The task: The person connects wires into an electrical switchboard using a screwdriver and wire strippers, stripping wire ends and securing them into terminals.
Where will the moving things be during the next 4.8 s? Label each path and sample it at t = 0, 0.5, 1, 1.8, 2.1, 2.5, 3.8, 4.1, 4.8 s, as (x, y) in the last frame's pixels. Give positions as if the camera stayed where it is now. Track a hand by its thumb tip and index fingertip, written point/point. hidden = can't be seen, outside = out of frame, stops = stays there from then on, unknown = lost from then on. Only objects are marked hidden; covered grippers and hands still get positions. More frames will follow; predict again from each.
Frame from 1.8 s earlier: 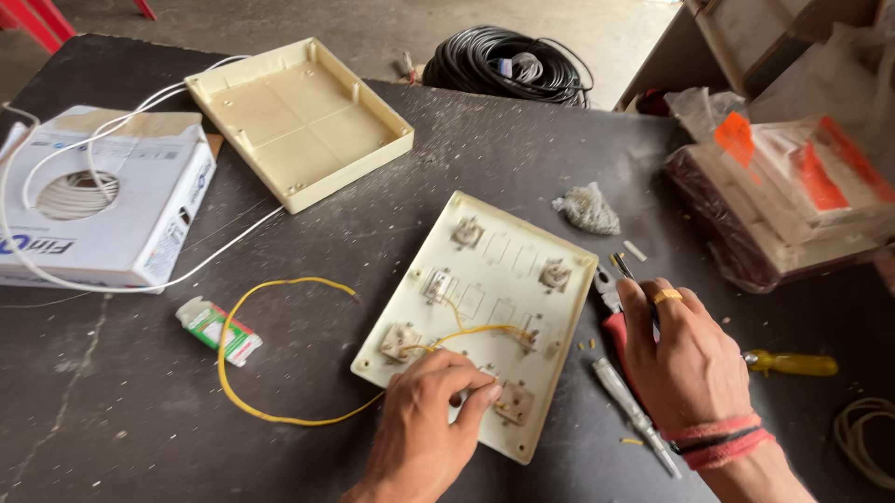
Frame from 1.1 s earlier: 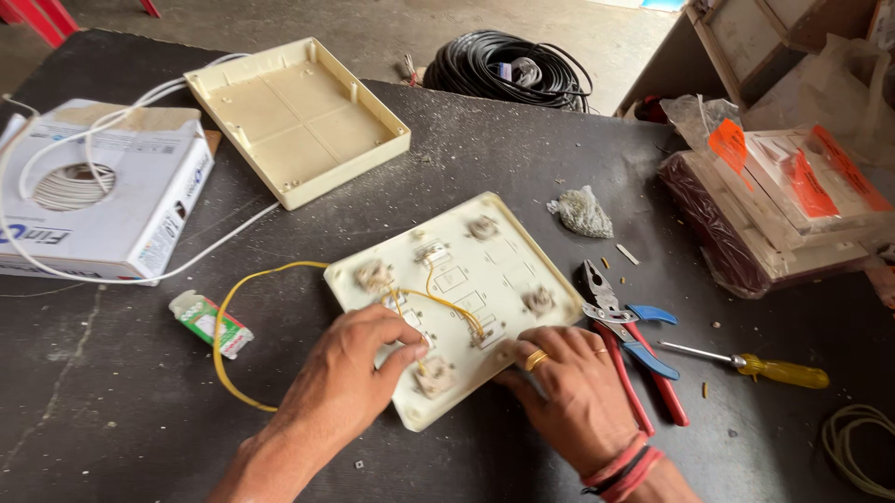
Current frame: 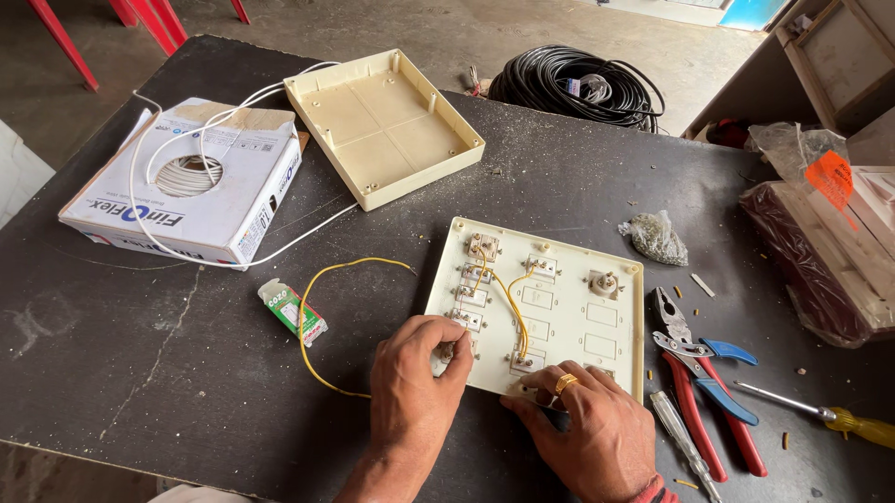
cream switchboard panel with switches: (538, 316) (539, 317) (541, 315) (542, 321) (544, 321) (545, 326) (550, 330) (546, 335) (549, 339)
right hand: (507, 401)/(529, 381) (506, 403)/(532, 382) (509, 338)/(502, 321) (481, 319)/(493, 351) (498, 345)/(487, 320) (493, 309)/(499, 342) (498, 353)/(483, 331) (497, 329)/(489, 332) (486, 331)/(478, 316)

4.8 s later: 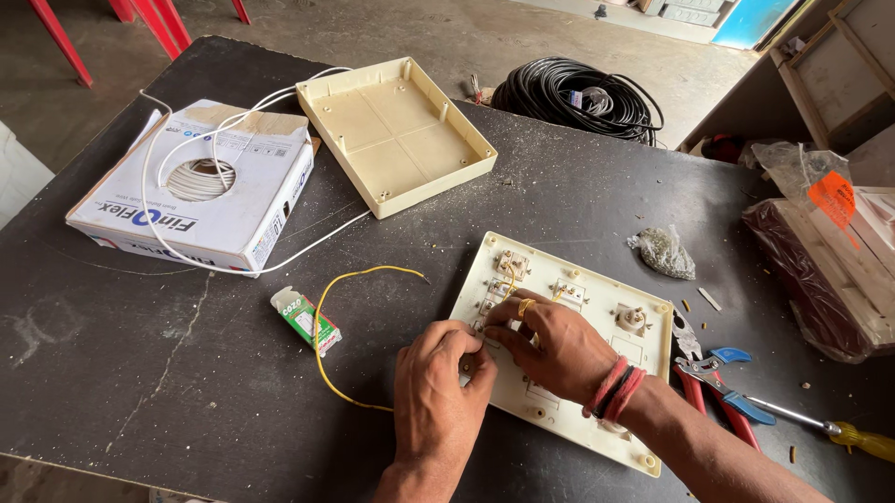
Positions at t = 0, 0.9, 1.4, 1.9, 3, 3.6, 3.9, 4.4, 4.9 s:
cream switchboard panel with switches: (564, 349) (557, 345) (572, 343) (558, 327) (552, 328) stops
clear tester screwdriver: (704, 438) (704, 438) (726, 457) (672, 322) (496, 302) (491, 318) stops
right hand: (499, 339)/(491, 325) (707, 360)/(715, 343) (674, 426)/(660, 388) (671, 318)/(691, 260) (483, 315)/(488, 263) (494, 310)/(481, 254) (507, 311)/(496, 259) (517, 317)/(499, 279) (520, 317)/(506, 283)

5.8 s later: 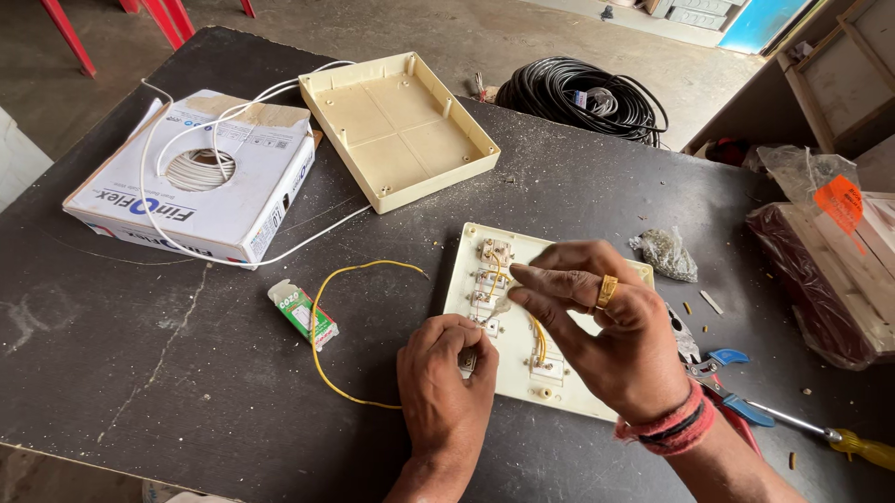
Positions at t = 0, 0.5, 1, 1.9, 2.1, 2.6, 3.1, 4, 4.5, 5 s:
clear tester screwdriver: (502, 303) (501, 305) (502, 305) (497, 296) (495, 297) (498, 290) (502, 289) stops
right hand: (523, 306)/(517, 271) (520, 311)/(510, 275) (518, 309)/(508, 273) (498, 293)/(486, 239) (493, 290)/(485, 230) (492, 290)/(486, 224) (497, 285)/(495, 227) (495, 297)/(496, 242) (496, 300)/(502, 235) (487, 305)/(489, 241)

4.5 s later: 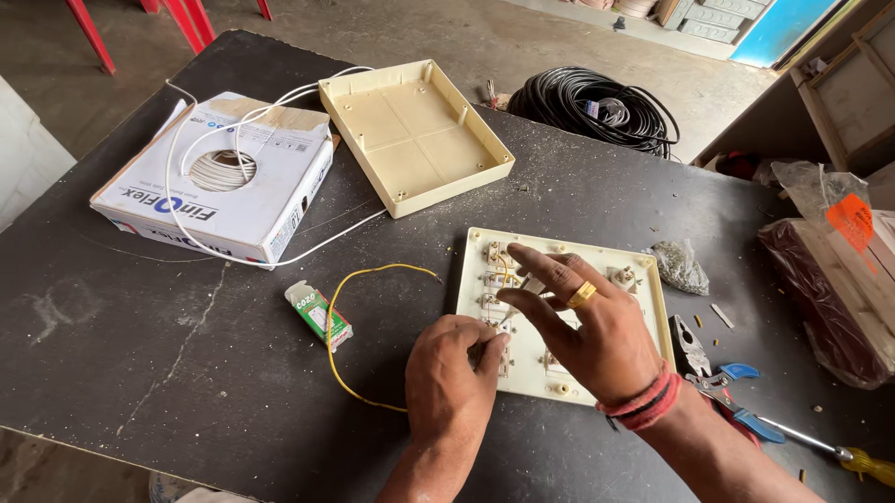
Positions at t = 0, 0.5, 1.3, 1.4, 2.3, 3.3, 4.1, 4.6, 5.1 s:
cream switchboard panel with switches: (564, 319) (564, 319) (560, 318) (560, 319) (563, 317) (571, 309) (584, 307) (585, 307) (594, 313)
clear tester screwdriver: (524, 293) (517, 290) hidden hidden (738, 429) stops
left hand: (501, 340)/(488, 338) (503, 344)/(488, 341) (503, 343)/(490, 344) (503, 343)/(488, 339) (499, 348)/(460, 304) (486, 333)/(462, 302) (491, 315)/(473, 298) (488, 310)/(470, 297) (482, 311)/(475, 298)
right hand: (508, 307)/(516, 242) (499, 311)/(503, 248) (484, 321)/(472, 272) (490, 319)/(483, 269) (667, 379)/(701, 369) (668, 366)/(672, 358) (691, 356)/(689, 355) (690, 360)/(690, 355) (696, 367)/(696, 369)

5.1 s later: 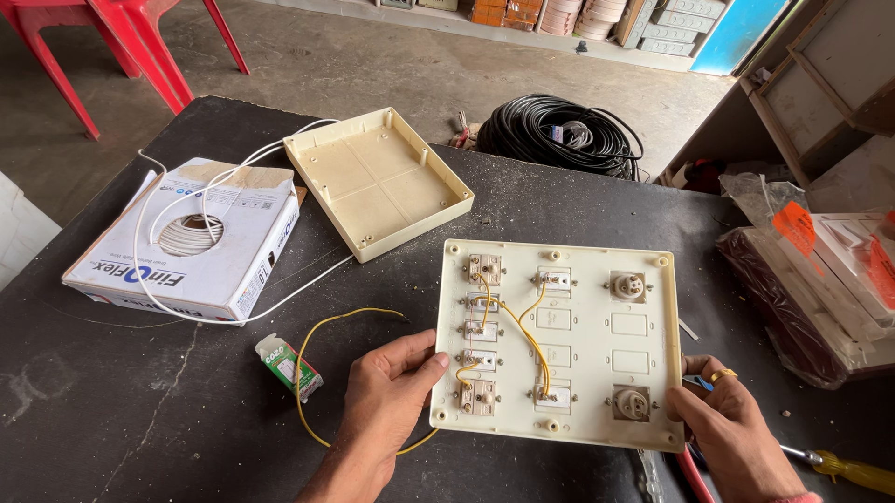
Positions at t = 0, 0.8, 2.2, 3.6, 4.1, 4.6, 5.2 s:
cream switchboard panel with switches: (557, 344) (573, 342) (616, 431) (536, 417) stops
long yellow wire: (296, 369) (296, 369) (296, 369) (394, 392) (364, 391) (387, 397) (393, 395)
blue-handled wire stripper: (696, 381) (696, 381) (696, 381) (696, 381) (692, 398) (697, 371) (583, 407)
left hand: (444, 353)/(440, 338) (538, 439)/(455, 300) (425, 358)/(417, 339) (522, 448)/(519, 439) (499, 414)/(493, 405) (520, 393)/(519, 382) (531, 392)/(537, 386)
right hand: (664, 389)/(667, 390) (702, 390)/(684, 379) (703, 345)/(688, 369) (554, 452)/(555, 436) (669, 407)/(688, 365) (665, 401)/(666, 367) (568, 422)/(565, 358)

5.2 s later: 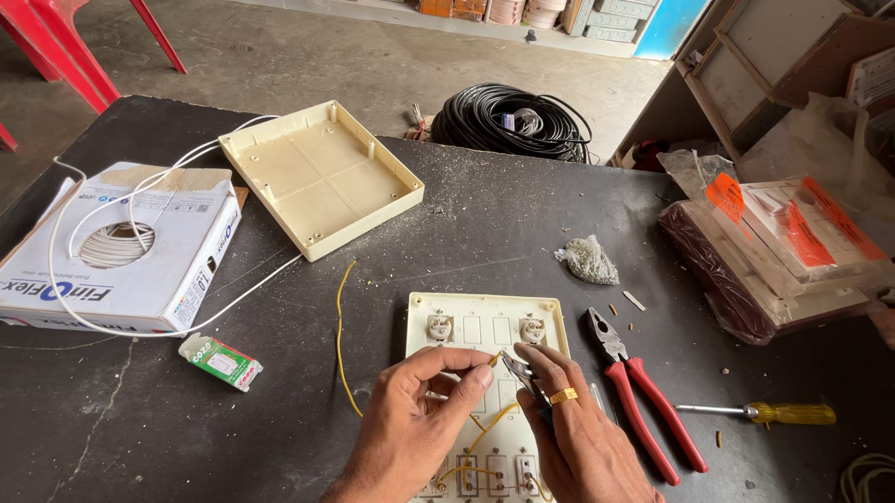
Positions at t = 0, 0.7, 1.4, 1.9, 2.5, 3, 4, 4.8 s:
long yellow wire: (348, 391) (360, 394) (382, 386) (376, 378) (391, 372) (391, 353) (406, 341) (381, 402)
blue-handled wire stripper: (531, 384) (523, 390) (607, 338) (658, 362) stops
left hand: (484, 375)/(492, 369) (490, 376)/(493, 372) (509, 394)/(510, 393) (496, 403)/(497, 391) (508, 407)/(507, 397) (502, 400)/(499, 392) (516, 394)/(517, 387) (513, 388)/(518, 380)
right hand: (522, 400)/(517, 339) (513, 402)/(525, 383) (590, 324)/(588, 350) (638, 360)/(658, 350) (533, 410)/(527, 392) (573, 365)/(573, 370) (546, 391)/(539, 409) (544, 392)/(537, 383)

